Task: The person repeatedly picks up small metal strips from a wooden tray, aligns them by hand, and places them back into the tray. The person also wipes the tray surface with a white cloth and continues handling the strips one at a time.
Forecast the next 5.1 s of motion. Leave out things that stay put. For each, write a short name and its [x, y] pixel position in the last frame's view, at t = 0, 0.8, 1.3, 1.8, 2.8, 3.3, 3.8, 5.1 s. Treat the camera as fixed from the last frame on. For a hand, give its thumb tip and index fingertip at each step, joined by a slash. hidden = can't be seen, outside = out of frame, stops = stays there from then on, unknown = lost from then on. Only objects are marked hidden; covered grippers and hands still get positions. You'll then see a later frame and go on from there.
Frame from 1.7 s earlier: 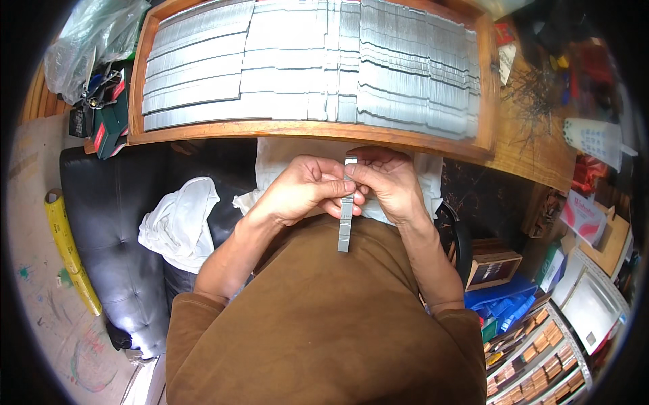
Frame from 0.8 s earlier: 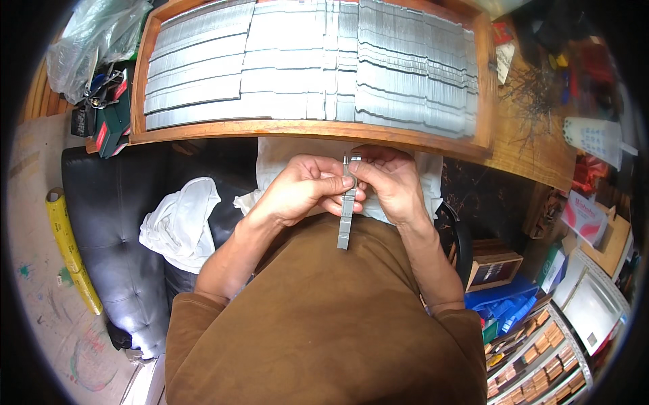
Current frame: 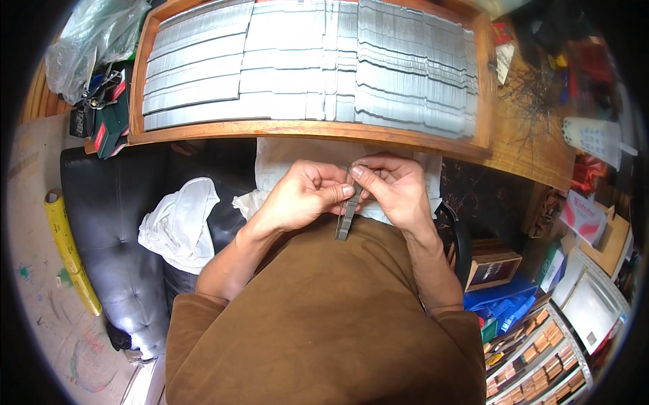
small stack of thin metal strips: [351, 204] [352, 206] [352, 208] [529, 177] [357, 212] [364, 191] [359, 187] [353, 188]
left hand: [353, 186]/[360, 190] [356, 190]/[364, 194] [356, 191]/[362, 196] [350, 182]/[358, 179] [363, 189]/[366, 192] [366, 174]/[368, 163] [354, 165]/[356, 157] [347, 169]/[348, 160]
right hand: [358, 170]/[352, 166] [360, 175]/[355, 173] [360, 175]/[354, 176] [565, 171]/[560, 164] [363, 174]/[362, 171] [368, 247]/[370, 237] [370, 234]/[372, 229] [367, 246]/[365, 232]

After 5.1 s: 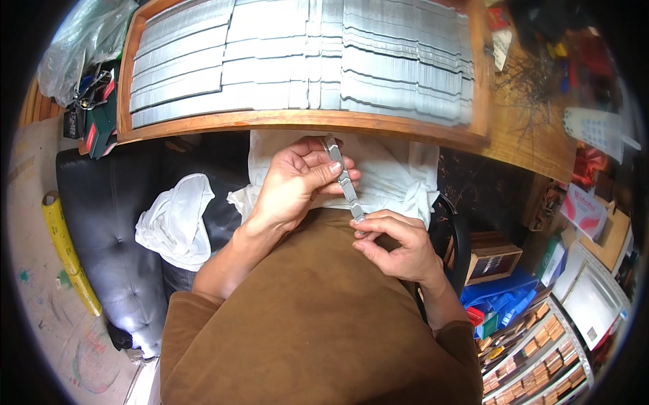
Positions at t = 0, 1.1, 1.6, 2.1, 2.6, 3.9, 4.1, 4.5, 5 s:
small stack of thin metal strips: [345, 180] [340, 186] [336, 185] [326, 175] hidden hidden hidden hidden hidden
left hand: [338, 161]/[339, 152] [348, 164]/[353, 168] [343, 166]/[350, 167] [332, 177]/[336, 173] [318, 182]/[329, 171] [301, 184]/[303, 174] [301, 184]/[304, 173] [307, 188]/[310, 176] [308, 189]/[315, 179]
right hand: [361, 241]/[358, 226] [347, 155]/[339, 154] [339, 153]/[331, 150] [328, 170]/[327, 159] [320, 182]/[321, 173] [293, 187]/[289, 182] [294, 187]/[290, 182] [298, 189]/[296, 182] [303, 193]/[299, 185]

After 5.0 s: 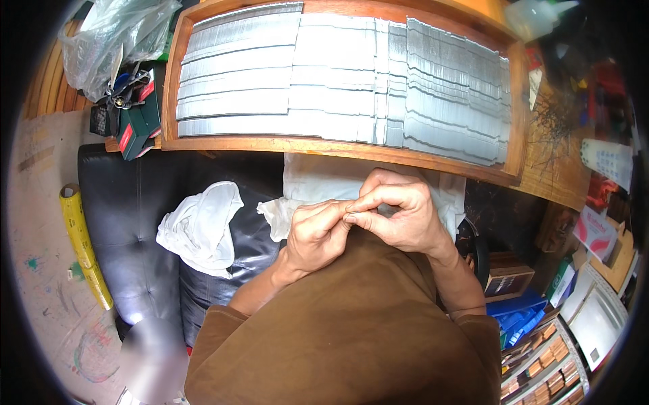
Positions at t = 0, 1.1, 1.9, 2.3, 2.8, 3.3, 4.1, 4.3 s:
small stack of thin metal strips: hidden [355, 209] [503, 253] [449, 220] [399, 223] [398, 220] [397, 217] [400, 214]
left hand: [353, 211]/[361, 202] [294, 220]/[355, 197] [394, 214]/[402, 190] [419, 200]/[427, 195] [400, 187]/[405, 192] [391, 187]/[407, 195] [397, 189]/[407, 189] [411, 203]/[411, 203]
right hand: [353, 216]/[350, 208] [368, 216]/[376, 211] [465, 231]/[470, 228] [437, 252]/[437, 247] [397, 252]/[394, 247] [394, 251]/[394, 245] [390, 251]/[391, 245] [389, 251]/[384, 247]

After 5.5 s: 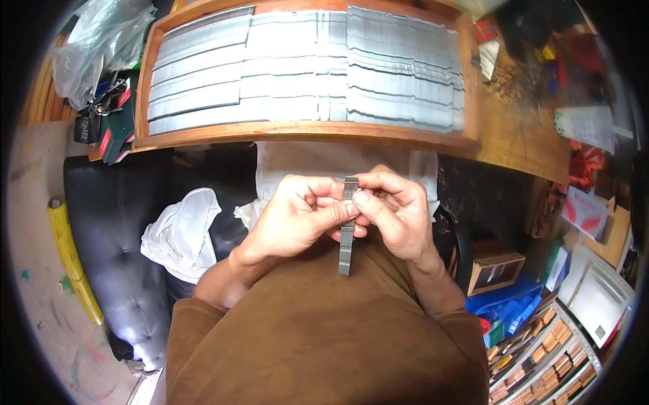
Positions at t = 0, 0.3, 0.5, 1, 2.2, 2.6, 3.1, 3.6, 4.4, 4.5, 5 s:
small stack of thin metal strips: [348, 225] [340, 227] [341, 225] [342, 228] [342, 217] [374, 68] outside outside outside hidden hidden
left hand: [355, 205]/[362, 204] [349, 201]/[358, 197] [349, 199]/[358, 197] [348, 200]/[359, 198] [349, 213]/[353, 212] [370, 163]/[342, 57] [348, 61]/[350, 1] [418, 24]/outside [346, 108]/[375, 50] [255, 243]/[288, 211] [225, 395]/[187, 354]
right hand: [359, 195]/[352, 183] [350, 190]/[340, 184] [349, 189]/[338, 183] [350, 190]/[342, 184] [345, 203]/[343, 190] [368, 137]/[368, 114] outside outside outside outside outside

